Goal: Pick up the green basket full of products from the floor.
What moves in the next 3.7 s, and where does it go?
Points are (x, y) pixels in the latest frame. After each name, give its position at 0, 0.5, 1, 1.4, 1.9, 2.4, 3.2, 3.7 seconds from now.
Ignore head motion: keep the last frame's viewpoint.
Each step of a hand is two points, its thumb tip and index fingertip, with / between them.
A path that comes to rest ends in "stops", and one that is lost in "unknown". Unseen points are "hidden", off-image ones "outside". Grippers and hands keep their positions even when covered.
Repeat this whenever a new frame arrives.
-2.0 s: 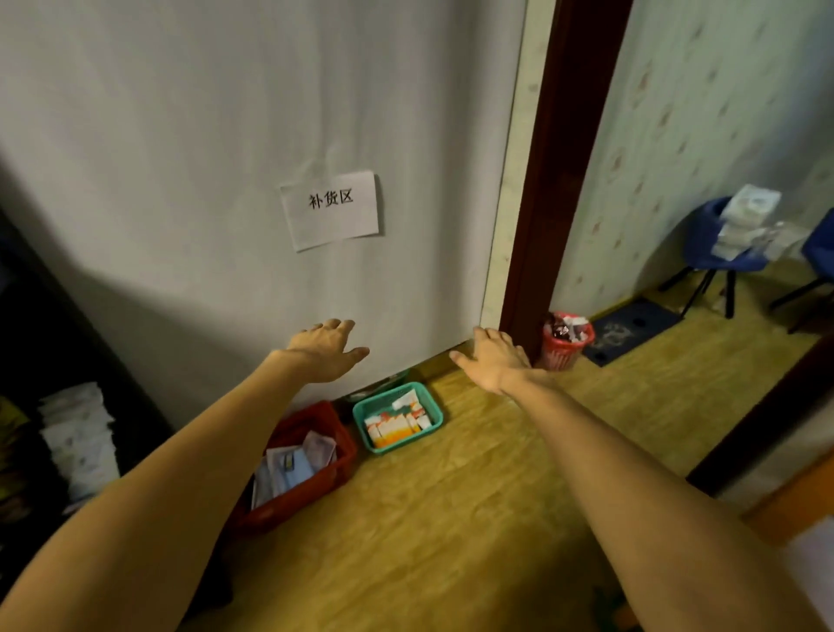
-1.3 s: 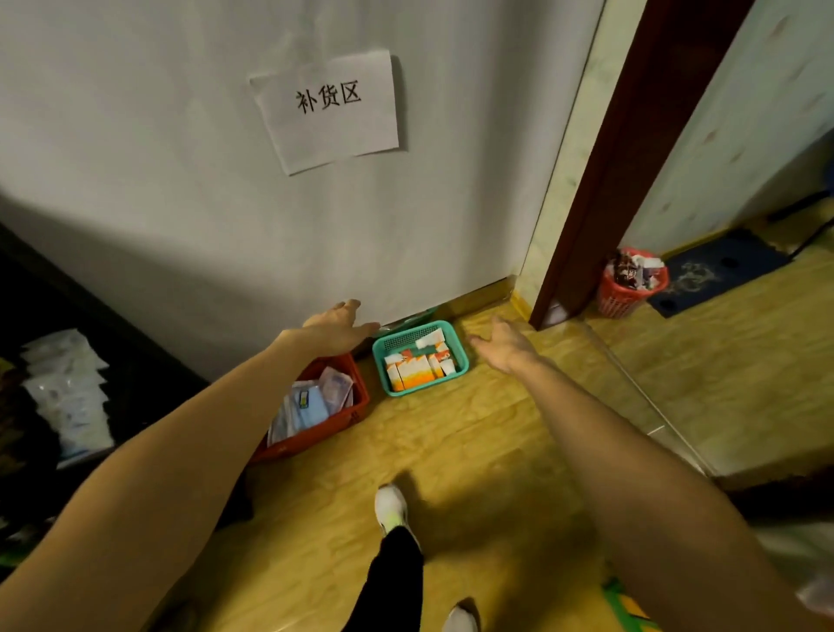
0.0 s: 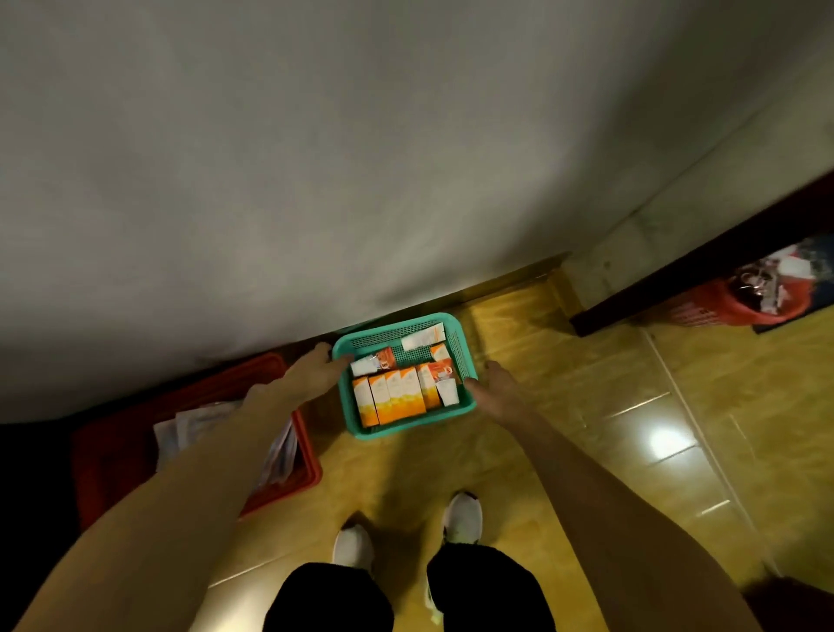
green plastic basket: (404, 375) (404, 375) (406, 379) (423, 392) (464, 403) (522, 500) outside outside
orange and white box: (397, 395) (397, 395) (399, 395) (409, 406) (445, 418) (483, 524) outside outside
orange and white box: (412, 392) (412, 392) (414, 392) (427, 408) (467, 426) (513, 550) outside outside
orange and white box: (366, 403) (366, 403) (367, 400) (374, 401) (396, 403) (420, 470) outside outside
orange and white box: (382, 399) (382, 399) (383, 398) (392, 405) (419, 411) (448, 495) outside outside
orange and white tube: (374, 362) (374, 362) (379, 362) (399, 364) (441, 360) (509, 433) outside outside
orange and white tube: (444, 383) (444, 383) (443, 381) (461, 407) (526, 441) outside outside hidden
left hand: (355, 351)/(331, 353) (351, 349)/(320, 352) (358, 376)/(357, 380) (385, 369)/(363, 377) (424, 350)/(386, 365) (484, 400)/(436, 396) outside outside
right hand: (465, 377)/(481, 367) (452, 360)/(473, 354) (457, 365)/(465, 365) (473, 391)/(488, 396) (533, 410)/(546, 418) (637, 568)/(639, 582) outside outside

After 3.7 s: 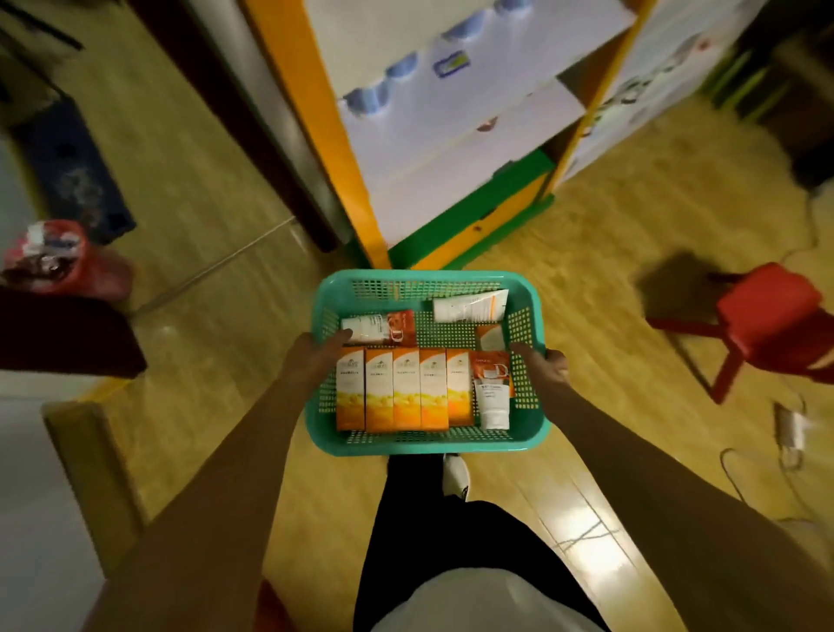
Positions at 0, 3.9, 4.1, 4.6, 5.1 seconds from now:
green plastic basket: (427, 362) (775, 91) (771, 100) (753, 109) (747, 114)
orange and white box: (407, 388) (721, 142) (716, 149) (699, 155) (697, 160)
orange and white box: (434, 388) (732, 141) (726, 148) (709, 157) (705, 161)
orange and white box: (351, 390) (709, 135) (703, 142) (689, 146) (686, 149)
orange and white box: (379, 390) (718, 136) (713, 143) (698, 148) (696, 151)
orange and white tube: (379, 327) (694, 123) (689, 130) (675, 136) (674, 141)
orange and white tube: (493, 390) (758, 136) (749, 145) (729, 158) (726, 165)
left hand: (348, 331)/(340, 345) (705, 111)/(686, 123) (691, 123)/(675, 135) (678, 128)/(663, 137) (672, 140)/(654, 145)
right hand: (513, 342)/(525, 356) (770, 103)/(775, 118) (766, 111)/(770, 124) (744, 135)/(748, 142) (744, 139)/(751, 148)

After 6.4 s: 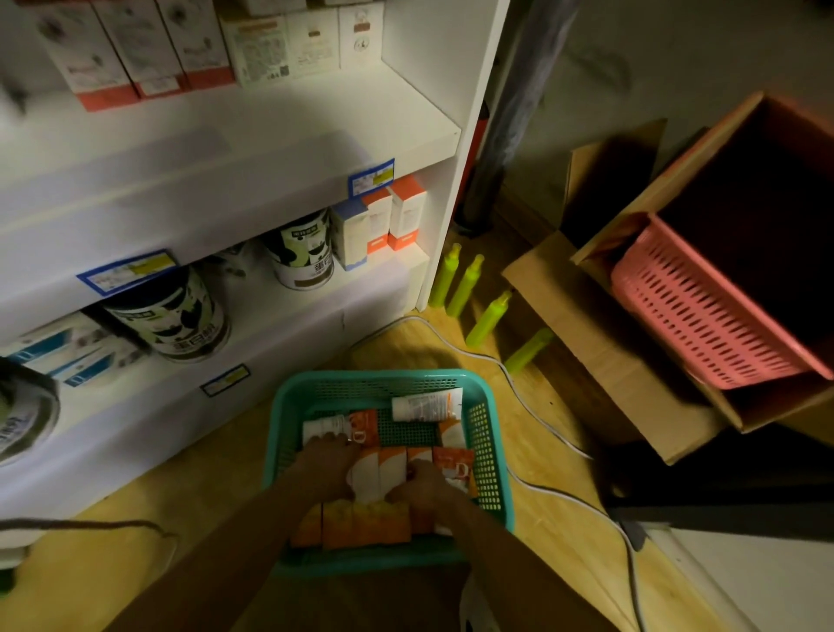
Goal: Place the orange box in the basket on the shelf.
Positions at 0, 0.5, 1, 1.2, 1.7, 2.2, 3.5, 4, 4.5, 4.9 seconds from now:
orange and white box: (366, 496) (366, 497) (364, 449) (329, 385) (85, 265) hidden hidden hidden hidden hidden
orange and white box: (395, 495) (395, 496) (423, 449) (418, 395) (339, 253) hidden hidden hidden hidden hidden
left hand: (355, 494)/(361, 438) (371, 484)/(363, 441) (362, 441)/(370, 413) (346, 379)/(337, 348) (138, 212)/(104, 135) unknown
right hand: (385, 496)/(401, 472) (393, 492)/(400, 469) (426, 442)/(432, 427) (430, 396)/(442, 384) (340, 235)/(371, 195) unknown

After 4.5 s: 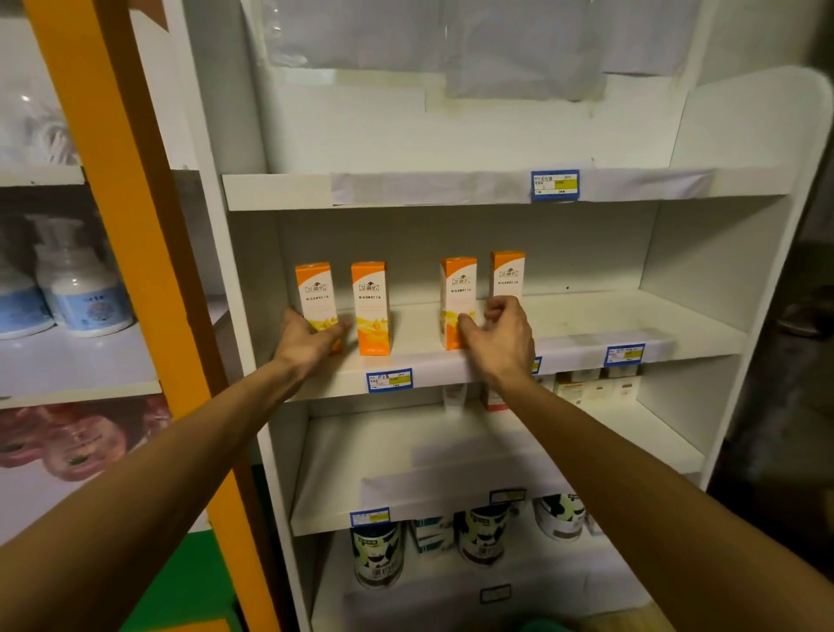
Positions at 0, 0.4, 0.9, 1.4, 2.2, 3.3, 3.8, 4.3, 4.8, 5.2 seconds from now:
orange and white box: (371, 309) (371, 309) (369, 308) (358, 311) stops
orange and white box: (459, 302) (441, 304) (402, 308) (390, 308) stops
left hand: (350, 321)/(312, 311) (337, 324)/(322, 310) (361, 332)/(354, 315) (350, 337)/(347, 317) (335, 298)/(297, 285) outside outside outside outside outside
right hand: (462, 317)/(488, 305) (425, 327)/(448, 309) (389, 332)/(402, 312) (381, 329)/(394, 311) (437, 327)/(446, 311) outside outside outside outside outside

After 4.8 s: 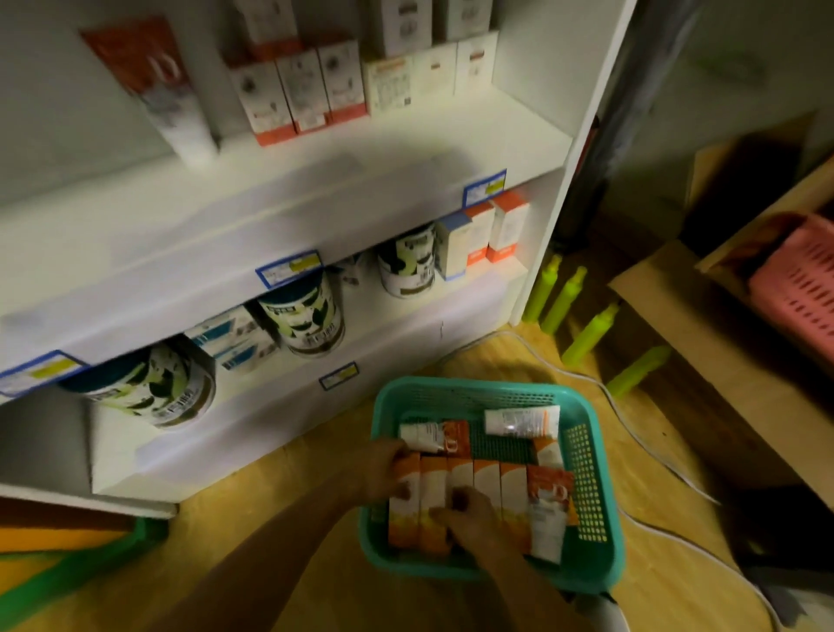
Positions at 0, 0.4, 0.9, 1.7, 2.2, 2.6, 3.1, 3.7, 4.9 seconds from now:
orange and white box: (405, 502) (400, 438) (212, 167) hidden outside outside outside hidden hidden
orange and white box: (434, 504) (447, 451) (353, 172) hidden outside outside outside hidden hidden
left hand: (413, 496)/(415, 455) (400, 439)/(400, 403) (237, 125)/(176, 26) unknown
right hand: (433, 513)/(441, 495) (447, 461)/(454, 444) (360, 205)/(385, 157) unknown

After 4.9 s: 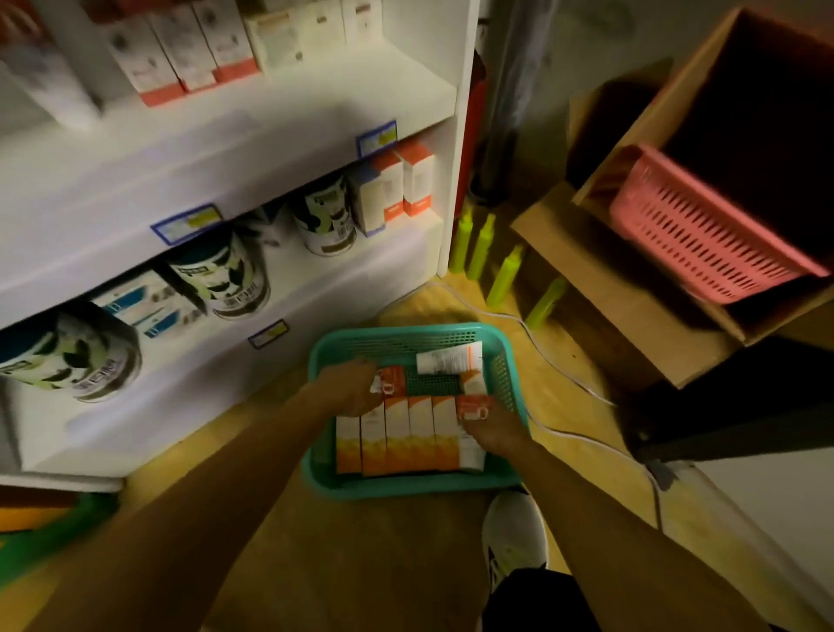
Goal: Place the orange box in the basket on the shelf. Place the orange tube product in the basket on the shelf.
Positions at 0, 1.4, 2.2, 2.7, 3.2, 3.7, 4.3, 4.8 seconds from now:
orange and white tube: (382, 382) (378, 363) (337, 120) outside outside outside outside outside
orange and white tube: (473, 427) (489, 416) (494, 166) outside outside outside outside outside
left hand: (388, 395)/(382, 369) (374, 386)/(355, 371) (362, 169)/(325, 135) outside outside outside outside (403, 154)/(387, 60)
right hand: (460, 423)/(464, 425) (469, 428)/(489, 419) (465, 200)/(509, 175) outside outside outside outside (473, 172)/(495, 146)

